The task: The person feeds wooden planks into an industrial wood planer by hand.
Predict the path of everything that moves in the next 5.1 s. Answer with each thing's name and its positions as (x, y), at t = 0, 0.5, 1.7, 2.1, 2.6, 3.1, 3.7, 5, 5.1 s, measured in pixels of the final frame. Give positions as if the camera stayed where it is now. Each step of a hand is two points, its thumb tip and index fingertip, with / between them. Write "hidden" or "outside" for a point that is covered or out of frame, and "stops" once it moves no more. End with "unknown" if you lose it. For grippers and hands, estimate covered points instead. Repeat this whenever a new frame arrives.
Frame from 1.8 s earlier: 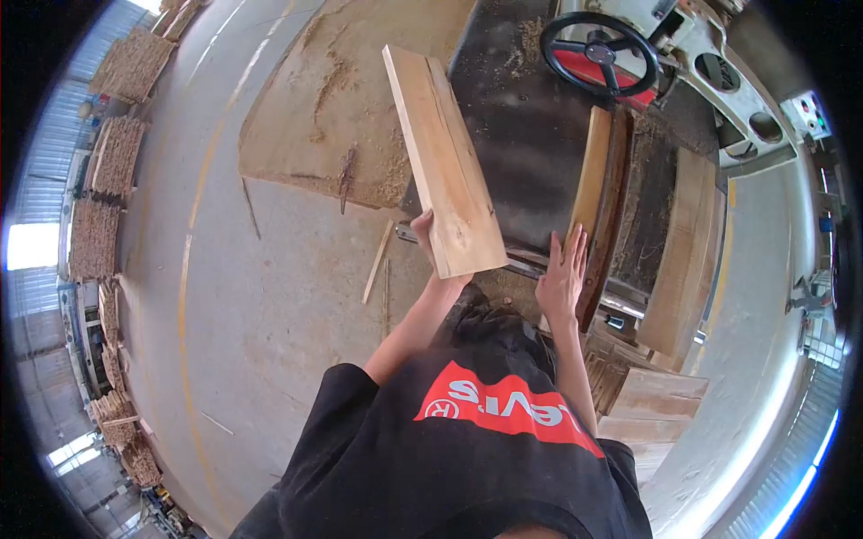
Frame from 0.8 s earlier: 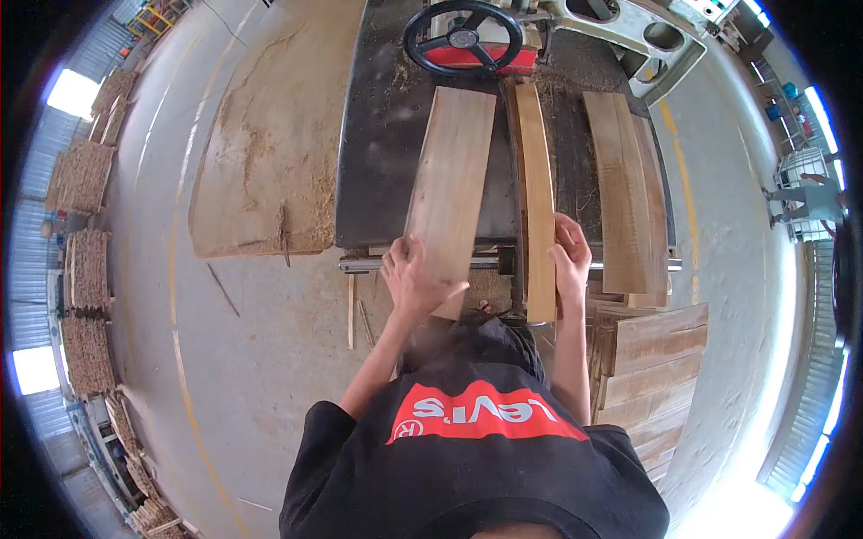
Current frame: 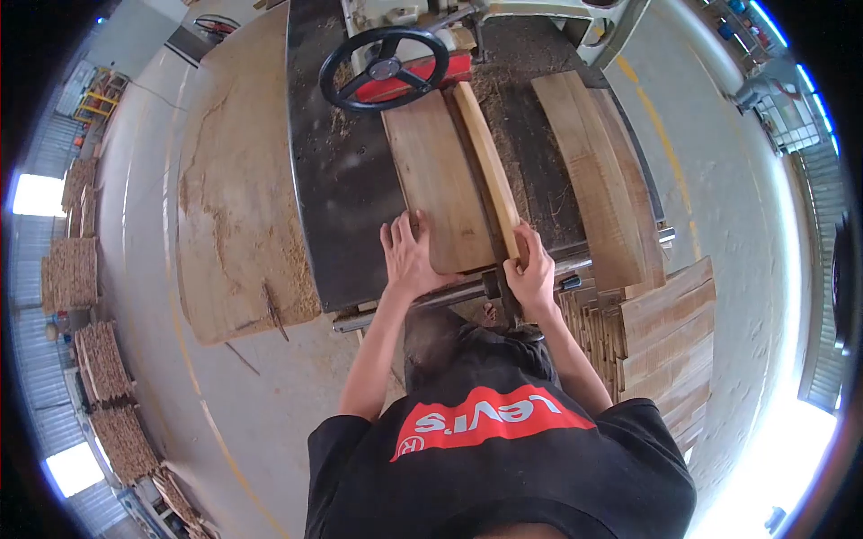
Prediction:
pale cracked wooden plank: (437, 182) (430, 142) hidden hidden hidden hidden hidden hidden hidden
light brown wooden plank: (591, 175) (591, 175) (542, 214) (444, 237) (440, 211) (437, 175) (433, 145) hidden hidden
reddish-brown wooden plank: hidden hidden hidden hidden (250, 138) (250, 138) (250, 138) (293, 273) (301, 279)
left hand: (462, 275)/(420, 214) (445, 210)/(399, 158) (481, 338)/(456, 269) (493, 382)/(442, 302) (470, 329)/(444, 275) (459, 276)/(439, 222) (282, 185)/(250, 173) (293, 306)/(327, 265) (309, 307)/(332, 276)
right hand: (516, 259)/(520, 228) (529, 246)/(542, 223) (573, 297)/(538, 281) (480, 307)/(453, 292) (465, 296)/(485, 257) (447, 239)/(447, 218) (420, 163)/(417, 148) (413, 315)/(409, 285) (407, 334)/(400, 304)

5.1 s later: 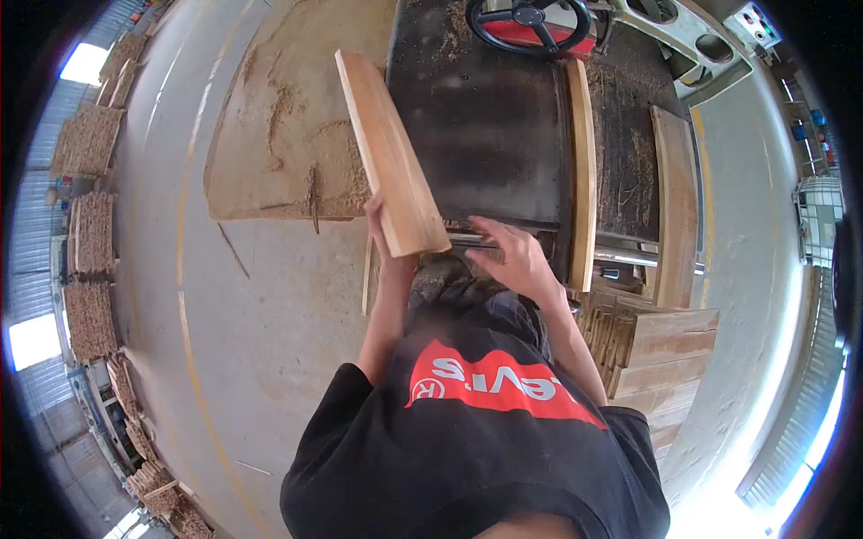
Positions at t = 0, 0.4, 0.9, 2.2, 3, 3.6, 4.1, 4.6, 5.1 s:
pale cracked wooden plank: hidden hidden hidden (372, 1) (371, 2) (398, 87) (434, 153) (512, 177) (530, 166)
reddish-brown wooden plank: (391, 155) (466, 177) (532, 173) (533, 109) (529, 79) hidden hidden hidden hidden
left hand: (376, 193)/(406, 175) (479, 250)/(448, 220) (528, 276)/(518, 229) (485, 115)/(485, 114) (378, 60)/(366, 55) (381, 139)/(428, 121) (440, 223)/(460, 216) (512, 262)/(515, 249) (514, 244)/(514, 246)
right hand: (474, 253)/(477, 221) (472, 298)/(484, 285) (517, 277)/(504, 280) (540, 172)/(528, 190) (529, 150)/(518, 158) (471, 221)/(477, 199) (474, 281)/(487, 234) (515, 300)/(528, 276) (530, 293)/(535, 286)

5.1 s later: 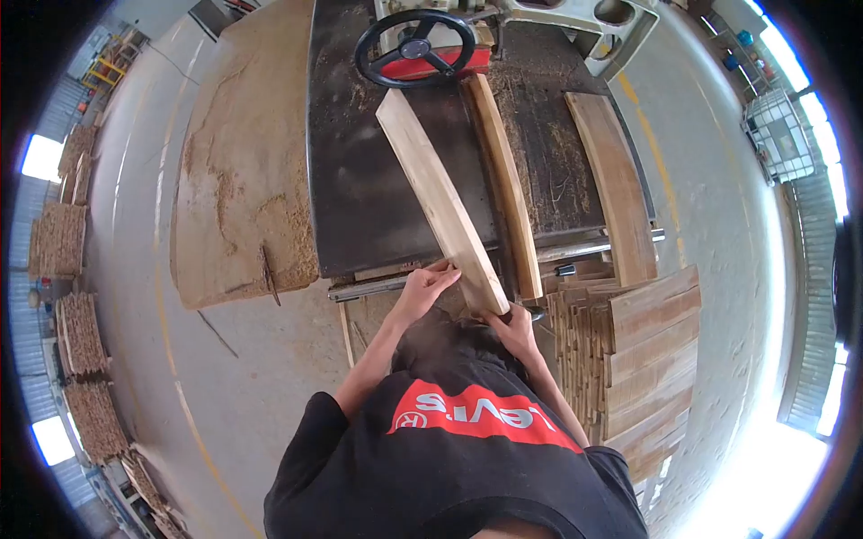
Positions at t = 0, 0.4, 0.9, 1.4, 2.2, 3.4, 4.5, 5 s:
pale cracked wooden plank: (440, 198) (410, 207) (357, 166) (313, 92) (571, 94) (381, 200) (455, 160) (448, 128)
left hand: (454, 272)/(458, 274) (391, 214)/(415, 225) (340, 153)/(350, 144) (355, 156)/(349, 159) (474, 218)/(465, 152) (356, 186)/(394, 184) (482, 240)/(452, 202) (474, 200)/(452, 163)
right hand: (484, 313)/(489, 305) (486, 322)/(491, 284) (470, 300)/(467, 264) (446, 213)/(444, 174) (557, 132)/(635, 73) (466, 311)/(466, 263) (476, 292)/(464, 309) (468, 242)/(457, 263)

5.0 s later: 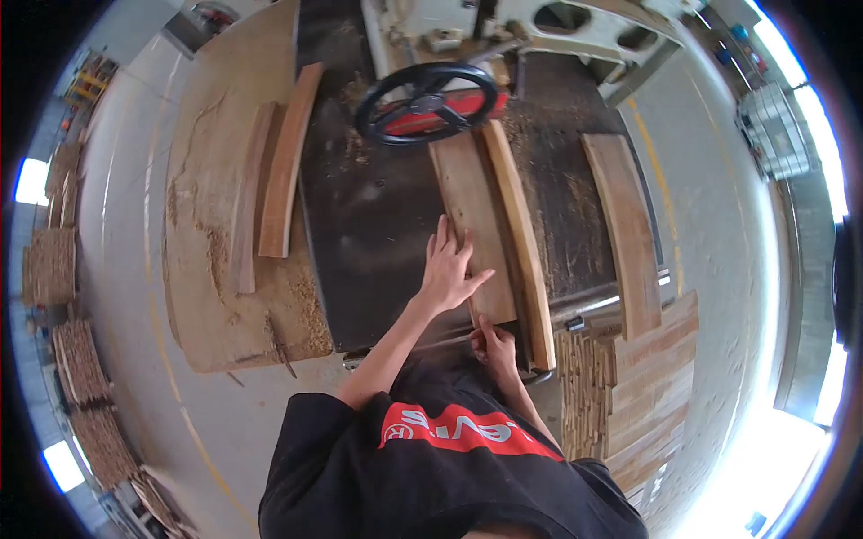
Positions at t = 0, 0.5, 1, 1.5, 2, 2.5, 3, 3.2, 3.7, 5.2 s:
pale cracked wooden plank: (471, 216) (438, 188) (413, 178) (413, 178) hidden hidden hidden hidden hidden hidden
light brown wooden plank: (251, 195) (251, 195) (251, 195) (251, 195) (251, 195) (251, 195) (251, 195) (251, 195) (251, 195) (366, 253)
reddish-brown wooden plank: (287, 159) (287, 159) (334, 212) (375, 246) (410, 259) (465, 265) (484, 250) (483, 240) (477, 206) hidden
left hand: (492, 277)/(467, 232) (305, 203)/(276, 193) (312, 256)/(352, 238) (368, 295)/(405, 279) (409, 300)/(443, 293) (453, 333)/(463, 318) (470, 318)/(480, 299) (469, 303)/(477, 288) (340, 238)/(346, 236) (391, 313)/(425, 297)
right hand: (483, 316)/(472, 335) (472, 245)/(463, 265) (437, 254)/(430, 250) (424, 364)/(414, 335) (463, 369)/(468, 336) (498, 368)/(487, 369) (500, 346)/(488, 355) (499, 335)/(486, 350) (485, 265)/(475, 282) (455, 351)/(443, 319)

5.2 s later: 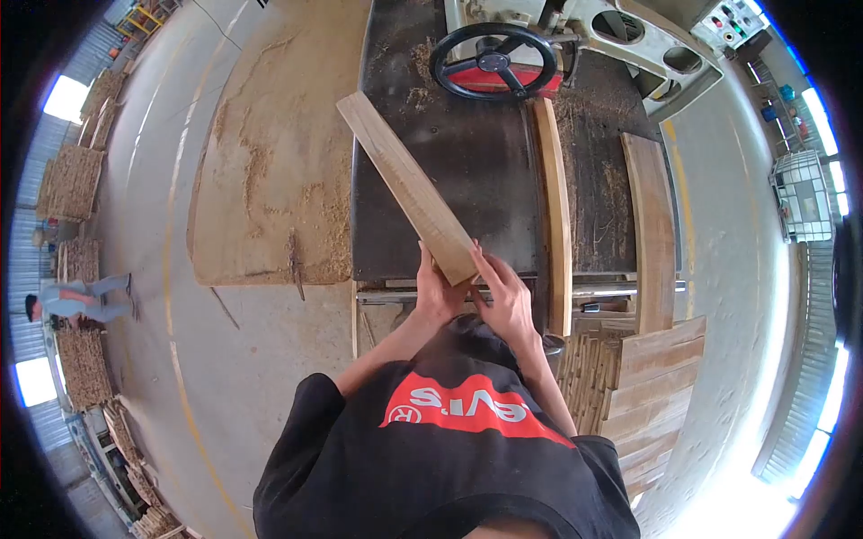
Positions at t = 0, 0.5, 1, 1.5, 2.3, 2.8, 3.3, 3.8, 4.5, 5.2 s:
light brown wooden plank: (409, 186) (482, 214) (521, 207) (521, 185) (520, 185) (518, 181) (518, 188) (521, 187) (518, 180) (514, 156)
left hand: (422, 240)/(459, 233) (506, 305)/(506, 293) (529, 315)/(523, 295) (539, 295)/(524, 271) (540, 298)/(523, 270) (543, 287)/(527, 269) (540, 290)/(524, 266) (540, 298)/(524, 265) (537, 277)/(524, 248) (517, 210)/(514, 171)
right hand: (478, 291)/(476, 247) (503, 334)/(511, 334) (515, 321)/(503, 324) (516, 290)/(500, 290) (510, 294)/(502, 283) (509, 291)/(498, 282) (500, 301)/(496, 283) (513, 292)/(500, 286) (513, 262)/(497, 270) (513, 202)/(494, 217)

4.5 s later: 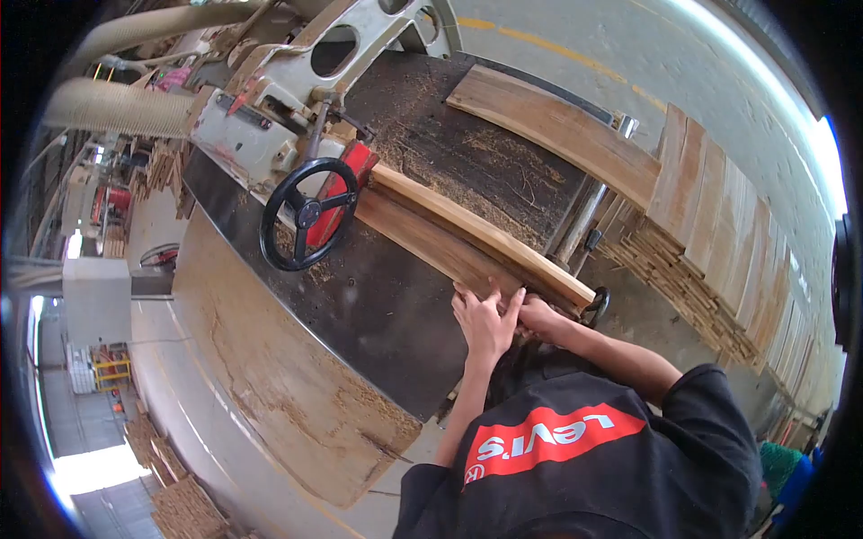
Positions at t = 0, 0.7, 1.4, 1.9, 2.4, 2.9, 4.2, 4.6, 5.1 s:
light brown wooden plank: (431, 243) (409, 231) (382, 215) hidden hidden hidden hidden hidden hidden
wide brown grained plank: (560, 128) (560, 128) (560, 128) (560, 128) (560, 128) (560, 128) (540, 125) (550, 139) (552, 230)
left hand: (520, 294)/(491, 283) (450, 274)/(418, 249) (424, 277)/(398, 257) (424, 273)/(399, 255) (424, 271)/(399, 255) (418, 286)/(409, 262) (461, 264)/(427, 262) (460, 265)/(425, 268) (483, 307)/(431, 308)
right hand: (497, 299)/(498, 310) (446, 264)/(450, 287) (406, 261)/(417, 266) (405, 260)/(417, 265) (407, 265)/(416, 265) (442, 297)/(443, 294) (623, 178)/(603, 110) (603, 214)/(597, 156) (648, 294)/(612, 284)

